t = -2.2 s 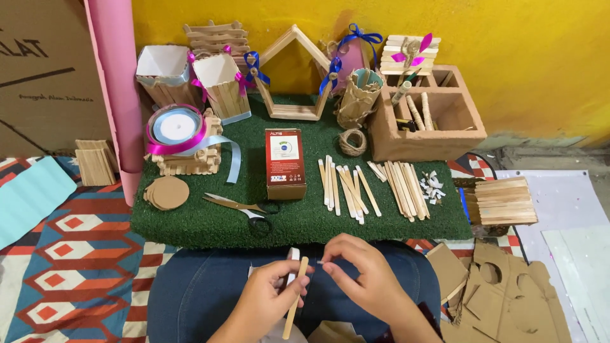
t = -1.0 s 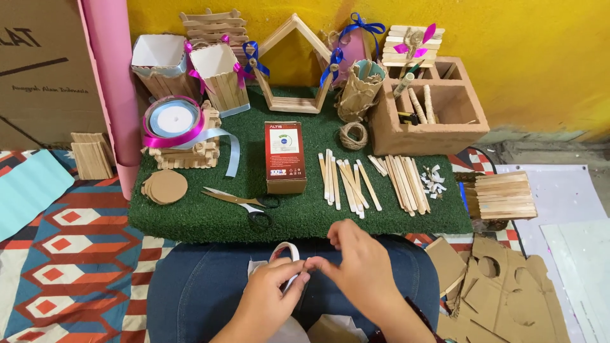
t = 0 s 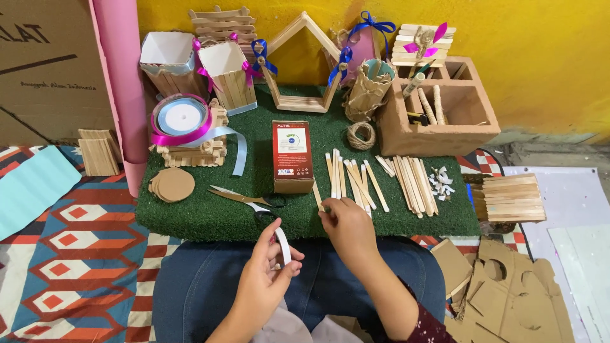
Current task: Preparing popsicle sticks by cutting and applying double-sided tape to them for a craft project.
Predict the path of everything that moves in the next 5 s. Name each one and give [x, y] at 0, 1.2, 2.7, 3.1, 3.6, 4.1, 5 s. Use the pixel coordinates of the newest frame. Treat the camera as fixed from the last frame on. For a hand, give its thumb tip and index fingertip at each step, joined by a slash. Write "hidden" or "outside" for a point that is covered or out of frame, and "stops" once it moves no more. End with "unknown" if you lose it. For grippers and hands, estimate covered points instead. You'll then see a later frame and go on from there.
white double-sided tape roll: [281, 248] [246, 267] [266, 280] [271, 286] [274, 286] [268, 289] [252, 277]
black-handled scissors: [250, 201] [248, 201] [305, 275] [309, 274] [309, 275] [304, 267] [246, 206]
left hand: [295, 269]/[280, 222] [244, 264]/[249, 247] [266, 285]/[270, 256] [271, 290]/[278, 265] [273, 290]/[280, 266] [268, 293]/[274, 270] [240, 268]/[245, 240]
right hand: [324, 217]/[324, 208] [267, 219]/[260, 195] [316, 319]/[321, 287] [319, 313]/[319, 281] [316, 313]/[320, 283] [316, 300]/[316, 262] [266, 225]/[256, 212]

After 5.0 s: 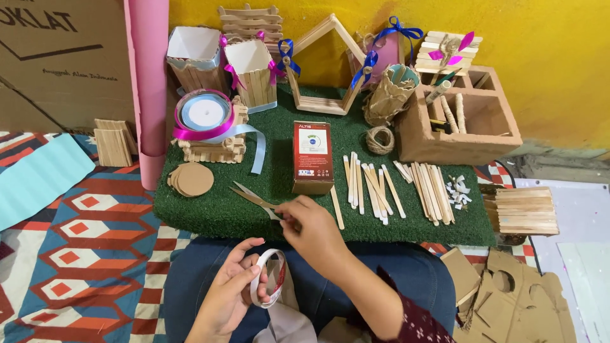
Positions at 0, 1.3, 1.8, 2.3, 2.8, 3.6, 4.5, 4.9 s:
white double-sided tape roll: [269, 278] [297, 279] [304, 259] [291, 251] [291, 256] [306, 267] [311, 264] [314, 265]
wooden popsicle stick: [336, 207] [340, 204] [303, 267] [294, 267] [301, 278] [390, 208] [388, 196] [396, 194]
left hand: [258, 268]/[263, 240] [303, 281]/[308, 250] [320, 277]/[324, 254] [315, 267]/[318, 253] [323, 274]/[326, 263] [310, 282]/[307, 240] [317, 283]/[307, 239] [319, 285]/[310, 240]
right hand: [286, 227]/[278, 213] [348, 233]/[363, 217] [348, 291]/[347, 276] [337, 271]/[337, 271] [333, 267]/[336, 270] [400, 231]/[406, 226] [388, 219]/[395, 214] [393, 220]/[396, 218]

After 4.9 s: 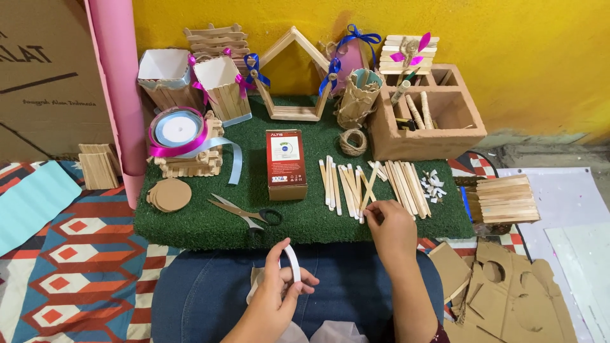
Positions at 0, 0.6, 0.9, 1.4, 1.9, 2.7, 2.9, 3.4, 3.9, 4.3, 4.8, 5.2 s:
white double-sided tape roll: [291, 265] [293, 266] [288, 265] [289, 267] [290, 269] [290, 269] [289, 270] [291, 270] [287, 265] [264, 266] [242, 282] [245, 281]
black-handled scissors: [245, 215] [245, 215] [245, 215] [245, 215] [245, 215] [245, 215] [245, 215] [245, 215] [245, 215] [245, 215] [251, 225] [287, 269]
left hand: [296, 284]/[286, 240] [299, 284]/[288, 242] [293, 285]/[283, 242] [296, 287]/[285, 244] [296, 289]/[286, 244] [295, 290]/[286, 245] [295, 290]/[285, 246] [297, 290]/[286, 245] [296, 291]/[285, 245] [266, 286]/[269, 271] [241, 276]/[246, 262] [244, 273]/[248, 255]
right hand: [368, 215]/[370, 213] [360, 223]/[353, 226] [377, 223]/[363, 234] [412, 229]/[407, 230] [453, 205]/[448, 218] [455, 198]/[449, 211] [443, 204]/[447, 182] [456, 195]/[459, 189] [303, 281]/[301, 267] [272, 271]/[269, 255] [276, 239]/[266, 218] [293, 318]/[292, 275]

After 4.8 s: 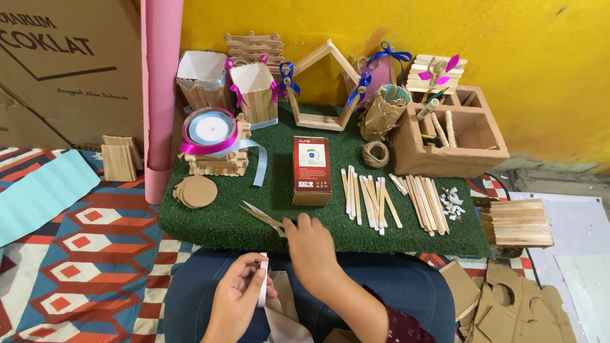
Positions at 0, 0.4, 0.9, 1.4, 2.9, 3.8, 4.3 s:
white double-sided tape roll: [263, 279] [266, 278] [282, 280] [287, 284] [266, 276] [312, 277] [304, 274]
black-handled scissors: [274, 224] [310, 269] [319, 279] [320, 281] [269, 213] stops
left hand: [262, 274]/[268, 260] [266, 271]/[271, 254] [283, 285]/[287, 262] [290, 290]/[294, 268] [256, 268]/[261, 251] [304, 280]/[271, 231] [301, 280]/[302, 247]
right hand: [298, 240]/[290, 218] [315, 318]/[314, 277] [324, 321]/[331, 287] [325, 320]/[333, 289] [286, 229]/[285, 213] [331, 248]/[332, 247] [434, 219]/[444, 207]

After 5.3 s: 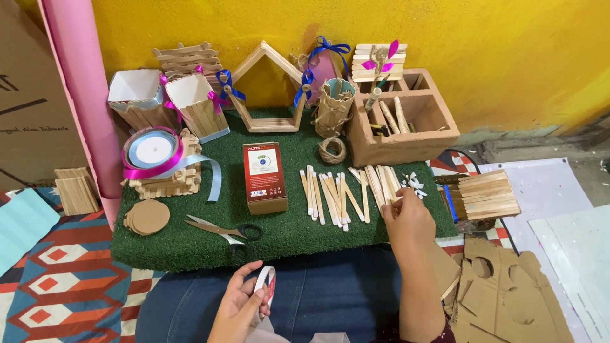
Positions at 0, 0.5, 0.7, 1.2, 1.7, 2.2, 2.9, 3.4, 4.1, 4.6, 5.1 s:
white double-sided tape roll: [265, 289] [274, 292] [285, 270] [279, 283] [282, 288] [281, 288] [279, 288] [282, 287] [267, 271] [257, 266] [241, 272]
wooden popsicle stick: [387, 191] [356, 206] [294, 259] [289, 302] [291, 300] [291, 298] [292, 296] [294, 295] [295, 222] [285, 223] [285, 223]
left hand: [262, 293]/[261, 263] [277, 297]/[277, 262] [287, 279]/[284, 252] [292, 297]/[294, 284] [294, 307]/[298, 289] [293, 305]/[297, 285] [294, 306]/[298, 287] [292, 301]/[298, 286] [270, 290]/[268, 251] [270, 294]/[254, 248] [257, 296]/[249, 261]
right hand: [390, 207]/[399, 196] [368, 230]/[377, 210] [315, 288]/[323, 263] [320, 270]/[318, 267] [311, 283]/[310, 276] [308, 283]/[307, 275] [306, 281]/[308, 274] [309, 273]/[320, 255] [295, 235]/[301, 224] [268, 273]/[264, 263] [254, 283]/[254, 281]

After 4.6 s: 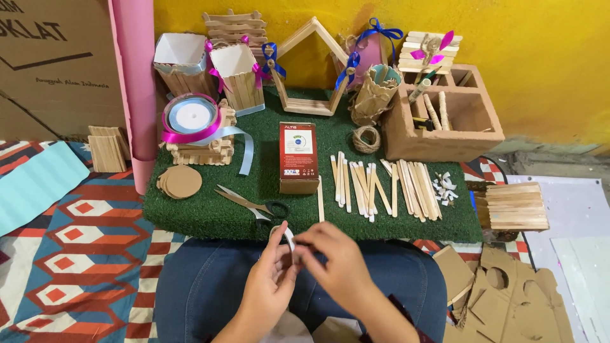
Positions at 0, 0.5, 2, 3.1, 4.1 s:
white double-sided tape roll: [286, 244] [268, 248] [264, 266] [258, 267] [250, 271]
black-handled scissors: [253, 207] [253, 207] [290, 268] [296, 258] [245, 204]
left hand: [296, 272]/[285, 226] [281, 273]/[278, 238] [262, 275]/[268, 257] [256, 282]/[258, 266] [247, 256]/[253, 238]
right hand: [300, 252]/[297, 241] [284, 259]/[284, 258] [296, 307]/[304, 273] [307, 290]/[306, 250] [253, 248]/[254, 239]

